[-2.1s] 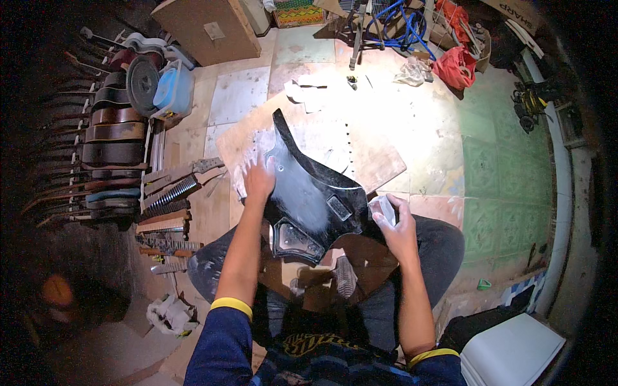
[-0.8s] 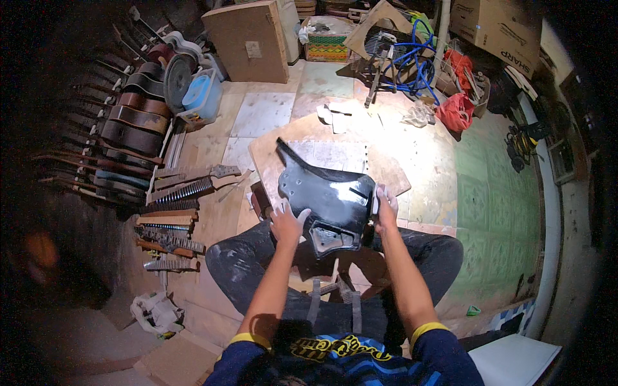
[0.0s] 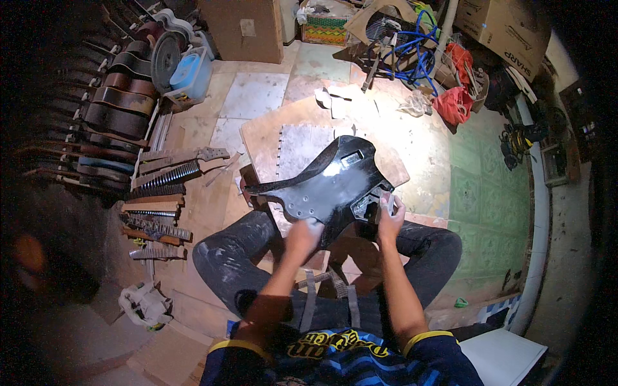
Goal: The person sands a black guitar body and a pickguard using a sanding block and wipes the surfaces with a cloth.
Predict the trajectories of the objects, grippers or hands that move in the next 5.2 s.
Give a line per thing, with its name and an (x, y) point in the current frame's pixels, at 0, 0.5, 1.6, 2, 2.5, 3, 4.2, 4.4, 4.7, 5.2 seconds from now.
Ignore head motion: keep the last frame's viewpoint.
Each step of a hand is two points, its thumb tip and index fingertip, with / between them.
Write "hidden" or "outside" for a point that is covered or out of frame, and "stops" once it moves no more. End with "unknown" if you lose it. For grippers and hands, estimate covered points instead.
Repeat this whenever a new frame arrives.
black guitar body: (328, 188) (337, 189) (345, 188) (345, 191) (344, 185) (346, 187) (343, 191) (344, 188) stops
sanding block: (389, 203) (388, 201) (316, 227) (313, 231) (348, 190) (328, 217) (308, 232) (352, 181) (323, 217) (349, 179)
left hand: (319, 228)/(314, 218) (282, 200)/(274, 187) (296, 235)/(296, 211) (300, 239)/(298, 213) (301, 237)/(301, 209) (299, 235)/(300, 208) (296, 240)/(294, 211) (300, 236)/(298, 208) stops
right hand: (381, 199)/(392, 197) (385, 197)/(394, 197) (319, 228)/(312, 215) (316, 234)/(309, 220) (343, 193)/(343, 182) (329, 212)/(329, 200) (309, 241)/(302, 227) (350, 183)/(350, 169) (324, 221)/(318, 209) (348, 183)/(349, 168)

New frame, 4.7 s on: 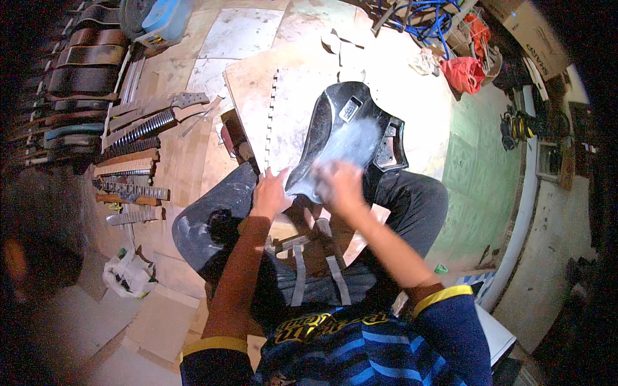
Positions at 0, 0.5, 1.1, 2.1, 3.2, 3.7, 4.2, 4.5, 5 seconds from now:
sanding block: (322, 179) (357, 139) (302, 190) (339, 166) (328, 169) (351, 140) (325, 179) (366, 131) (323, 178)
left hand: (289, 199)/(288, 166) (292, 195)/(290, 164) (285, 198)/(288, 166) (274, 196)/(276, 184) (275, 214)/(272, 191) (291, 198)/(276, 169) (294, 190)/(282, 165) (293, 195)/(284, 162) (291, 200)/(282, 162)
right hand: (323, 182)/(317, 169) (355, 143)/(359, 126) (305, 194)/(305, 178) (330, 173)/(336, 160) (328, 175)/(330, 157) (350, 143)/(356, 128) (330, 176)/(332, 163) (364, 134)/(372, 120) (323, 175)/(326, 159)

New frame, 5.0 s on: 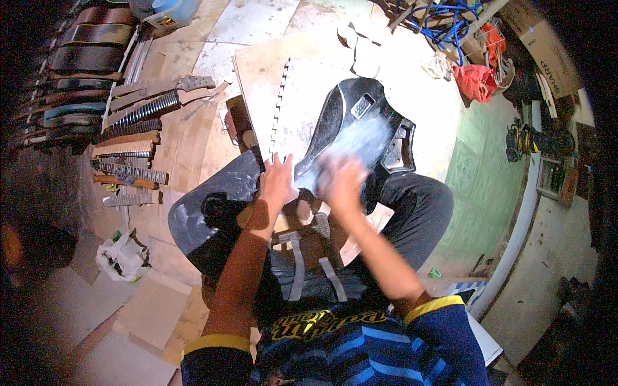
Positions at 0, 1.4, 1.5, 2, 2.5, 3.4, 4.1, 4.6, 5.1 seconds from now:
black guitar body: (357, 142) (356, 142) (355, 140) (346, 141) (343, 142) (342, 142) (345, 141) (332, 137) (331, 137)
sanding block: (326, 174) (372, 127) (357, 150) (414, 98) (454, 132) (451, 137) (447, 135) stops
left hand: (292, 194)/(286, 154) (295, 191)/(282, 152) (294, 191)/(284, 152) (287, 187)/(277, 149) (324, 154)/(289, 138) (329, 138)/(301, 124) (340, 157)/(324, 130) (261, 146)/(236, 136) (266, 158)/(242, 145)
right hand: (327, 170)/(332, 154) (367, 135)/(372, 120) (355, 148)/(361, 134) (409, 102)/(427, 90) (453, 134)/(458, 125) (450, 140)/(456, 130) (446, 137)/(454, 126) stops

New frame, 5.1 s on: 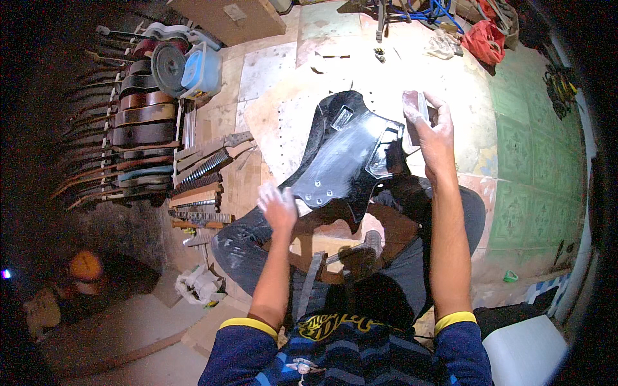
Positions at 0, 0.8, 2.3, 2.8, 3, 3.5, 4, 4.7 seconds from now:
sanding block: (415, 109) (415, 110) (428, 115) (415, 110) (415, 110) (418, 109) (408, 108) (406, 109)
left hand: (289, 189)/(269, 183) (333, 176)/(305, 165) (380, 205)/(372, 171) (381, 175)/(374, 144) (380, 178)/(375, 148) (366, 189)/(353, 156) (382, 188)/(362, 156) (378, 179)/(356, 152)
right hand: (408, 111)/(422, 96) (409, 113)/(422, 98) (421, 119)/(435, 105) (408, 116)/(423, 101) (407, 116)/(423, 101) (411, 115)/(424, 99) (401, 111)/(414, 97) (399, 113)/(413, 96)

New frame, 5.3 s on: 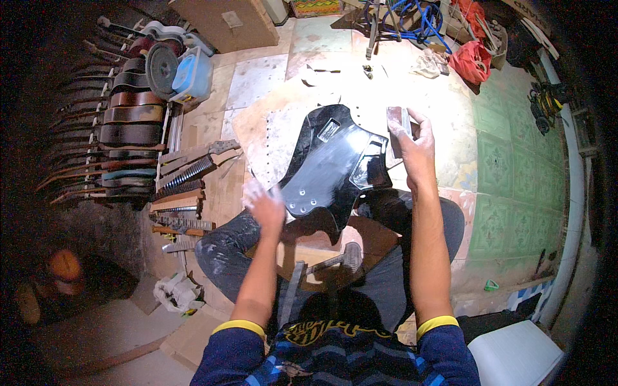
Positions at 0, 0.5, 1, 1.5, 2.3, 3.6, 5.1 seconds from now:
black guitar body: (330, 166) (326, 167) (327, 166) (323, 166) (326, 167) (324, 160) (315, 162)
sanding block: (399, 124) (394, 123) (395, 125) (398, 124) (398, 125) (394, 132) (351, 167)
left hand: (275, 187)/(253, 180) (283, 193)/(264, 182) (368, 215)/(358, 185) (248, 197)/(235, 194) (274, 195)/(258, 195) (284, 209)/(266, 217) (302, 134)/(283, 128)
right hand: (391, 127)/(405, 114) (387, 124)/(400, 112) (388, 125)/(401, 112) (392, 125)/(405, 112) (391, 127)/(405, 113) (387, 134)/(400, 119) (353, 175)/(355, 162)

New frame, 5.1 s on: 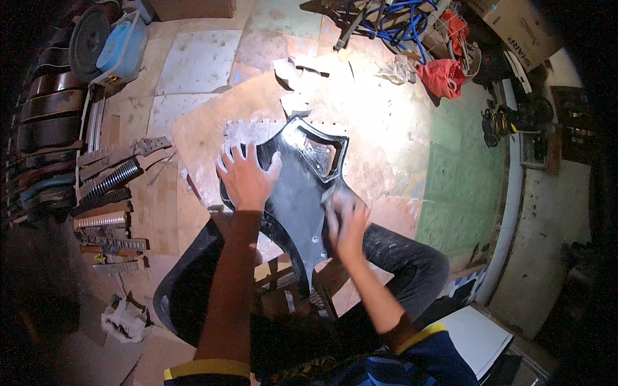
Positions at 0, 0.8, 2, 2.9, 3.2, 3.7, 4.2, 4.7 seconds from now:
sanding block: (331, 201) (337, 197) (311, 177) (332, 215) (306, 155) (325, 191) (323, 207) (324, 208)
right hand: (333, 210)/(337, 196) (335, 201)/(342, 189) (312, 189)/(309, 171) (328, 216)/(329, 204) (309, 178)/(308, 162) (327, 202)/(328, 187) (317, 213)/(314, 196) (316, 211)/(314, 198)

